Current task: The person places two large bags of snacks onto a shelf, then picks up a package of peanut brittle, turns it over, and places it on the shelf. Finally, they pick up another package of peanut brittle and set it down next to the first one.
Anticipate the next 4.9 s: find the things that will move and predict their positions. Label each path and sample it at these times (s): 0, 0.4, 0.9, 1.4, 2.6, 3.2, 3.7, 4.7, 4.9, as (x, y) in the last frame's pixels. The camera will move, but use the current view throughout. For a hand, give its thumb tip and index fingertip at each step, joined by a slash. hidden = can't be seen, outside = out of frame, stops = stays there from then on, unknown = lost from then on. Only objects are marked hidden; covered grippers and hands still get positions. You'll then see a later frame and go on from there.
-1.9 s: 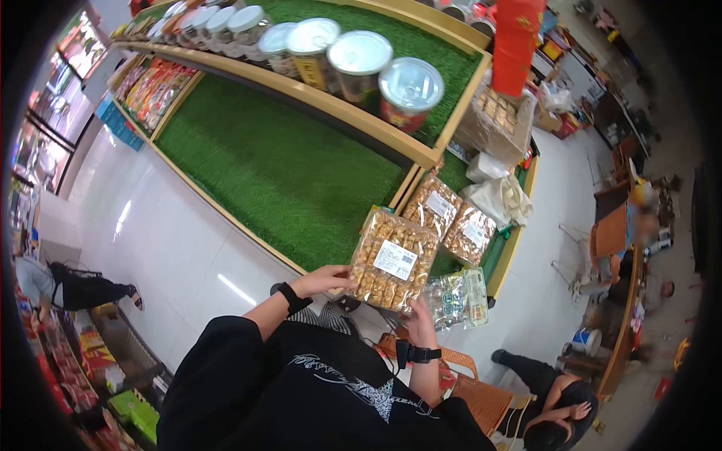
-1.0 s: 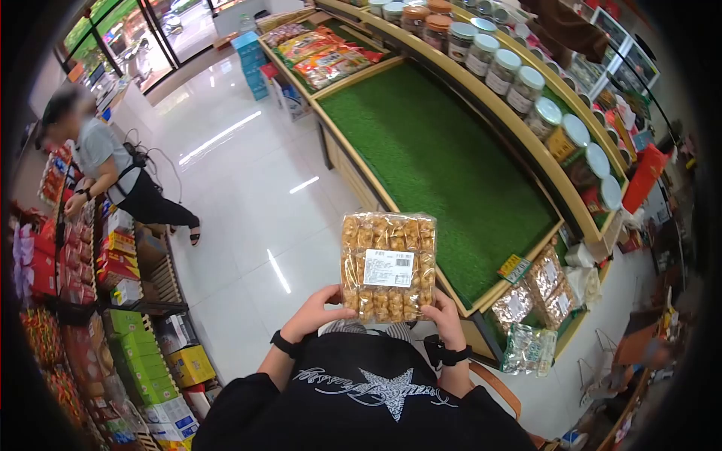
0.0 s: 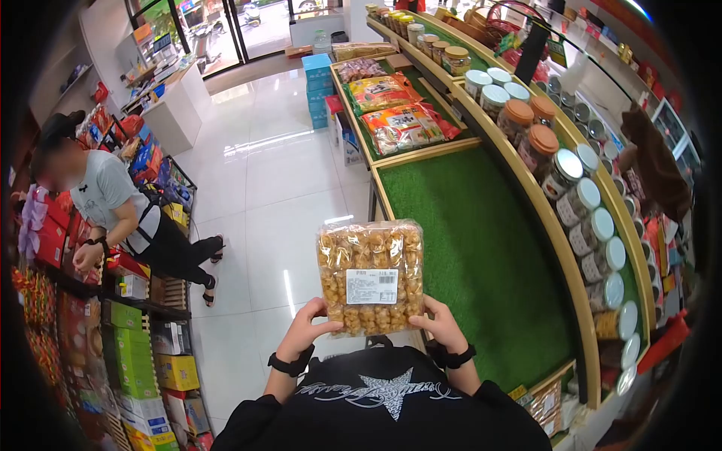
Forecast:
clear package of golden peanut brittle: (371, 280) (367, 243) (333, 170) (361, 152) (424, 138) (424, 167) (445, 170) stops
left hand: (341, 325)/(333, 314) (340, 282)/(334, 275) (302, 196)/(305, 188) (329, 164)/(333, 162) (398, 129)/(404, 133) (405, 158)/(410, 164) (431, 162)/(434, 164) (414, 159)/(417, 168) (416, 173)/(420, 183)
right hand: (409, 319)/(414, 311) (400, 277)/(402, 277) (355, 197)/(357, 199) (377, 181)/(381, 185) (413, 160)/(420, 170) (414, 181)/(419, 190) (438, 185)/(444, 193) (403, 195)/(408, 201) (400, 215)/(406, 222)

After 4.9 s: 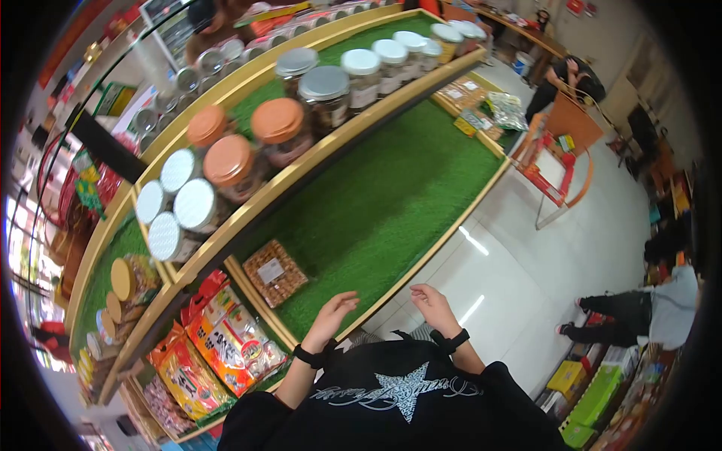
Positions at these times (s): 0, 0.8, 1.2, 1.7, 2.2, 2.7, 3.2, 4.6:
left hand: (352, 303)/(355, 295) (514, 252)/(512, 245) (527, 211)/(525, 208) (531, 166)/(529, 163) (550, 146)/(543, 143) (549, 133)/(539, 129) (524, 106)/(512, 105) (492, 135)/(479, 144)
right hand: (414, 299)/(413, 289) (544, 279)/(543, 275) (549, 246)/(547, 244) (558, 201)/(556, 202) (571, 164)/(568, 165) (565, 150)/(561, 150) (539, 120)/(535, 121) (498, 126)/(495, 122)

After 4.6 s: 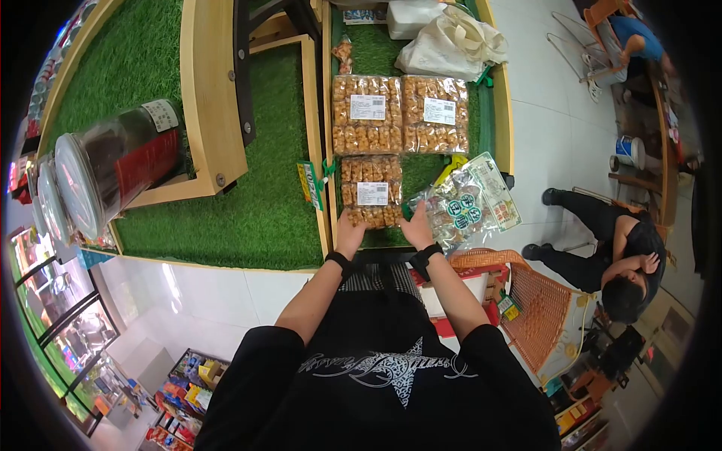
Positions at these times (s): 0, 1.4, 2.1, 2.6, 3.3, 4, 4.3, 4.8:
clear package of golden peanut brittle: (371, 192) (361, 205) (257, 291) (198, 376) (186, 386) (138, 365) (131, 355) (110, 350)
left hand: (366, 222)/(345, 209) (348, 248)/(336, 220) (275, 338)/(248, 313) (217, 392)/(205, 375) (206, 395)/(203, 384) (158, 376)/(156, 367) (149, 367)/(147, 358) (126, 360)/(126, 352)
right hand: (399, 219)/(422, 201) (399, 215)/(395, 201) (316, 283)/(302, 246) (222, 371)/(203, 349) (192, 376)/(178, 359) (135, 347)/(126, 335) (133, 337)/(127, 325) (111, 337)/(105, 326)

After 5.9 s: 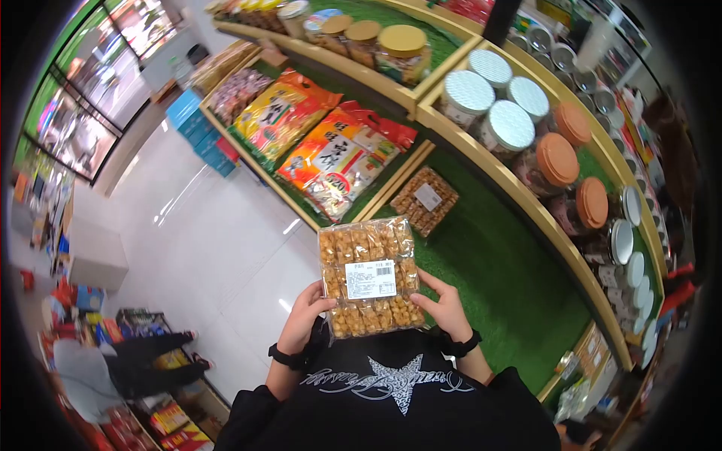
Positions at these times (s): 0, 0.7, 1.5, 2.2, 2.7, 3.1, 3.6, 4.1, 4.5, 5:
clear package of golden peanut brittle: (370, 277) (400, 243) (393, 240) stops
left hand: (333, 301)/(335, 282) (380, 228)/(388, 215) (383, 231)/(384, 220) (399, 235)/(402, 221) (469, 336)/(469, 333) (485, 409)/(485, 405) (496, 429)/(497, 427) (550, 423)/(548, 421) (558, 410)/(554, 408) (566, 419)/(565, 416)
right hand: (412, 298)/(417, 270) (419, 267)/(435, 254) (405, 253)/(417, 250) (426, 270)/(428, 264) (479, 395)/(477, 392) outside outside outside outside (555, 450)/(556, 447)

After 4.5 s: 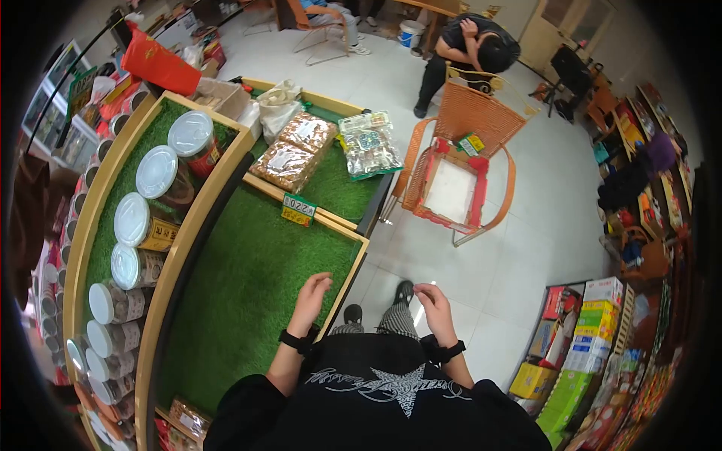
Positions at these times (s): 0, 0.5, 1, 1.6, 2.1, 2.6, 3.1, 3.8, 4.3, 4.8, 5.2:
clear package of golden peanut brittle: (283, 165) (283, 165) (283, 165) (283, 165) (283, 165) (280, 162) (289, 169) (299, 165) (317, 172) (309, 229) (373, 389)
left hand: (326, 280)/(330, 275) (355, 229)/(354, 226) (357, 222)/(353, 220) (320, 208)/(318, 207) (310, 177)/(311, 180) (293, 166)/(284, 183) (303, 177)/(300, 196) (306, 178)/(304, 192) (319, 188)/(323, 200) (346, 250)/(326, 265) (424, 394)/(405, 404)
right hand: (421, 294)/(417, 288) (430, 203)/(425, 199) (408, 189)/(401, 189) (369, 172)/(365, 173) (327, 148)/(324, 151) (311, 163)/(309, 158) (322, 167)/(322, 164) (321, 151)/(328, 160) (340, 151)/(341, 158) (346, 192)/(328, 199) (392, 345)/(369, 351)

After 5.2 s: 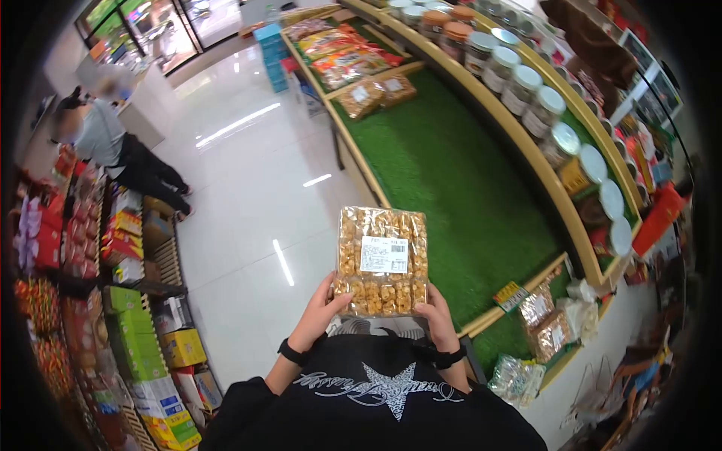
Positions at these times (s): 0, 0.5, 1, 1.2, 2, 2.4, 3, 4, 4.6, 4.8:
clear package of golden peanut brittle: (382, 260) (309, 225) (296, 135) (295, 130) (288, 80) (335, 77) (380, 86) (408, 104) (410, 110) (410, 109)
left hand: (351, 296)/(342, 272) (287, 264)/(278, 245) (275, 164)/(266, 157) (278, 156)/(274, 153) (261, 92)/(266, 89) (304, 82)/(312, 80) (354, 80)/(359, 82) (393, 97)/(397, 98) (397, 113)/(401, 110) (400, 110)/(401, 108)
right hand: (415, 305)/(415, 283) (349, 257)/(349, 233) (333, 156)/(335, 144) (330, 141)/(330, 131) (295, 98)/(308, 96) (333, 96)/(347, 97) (374, 107)/(384, 113) (403, 115)/(406, 121) (400, 118)/(412, 126) (399, 121)/(412, 124)

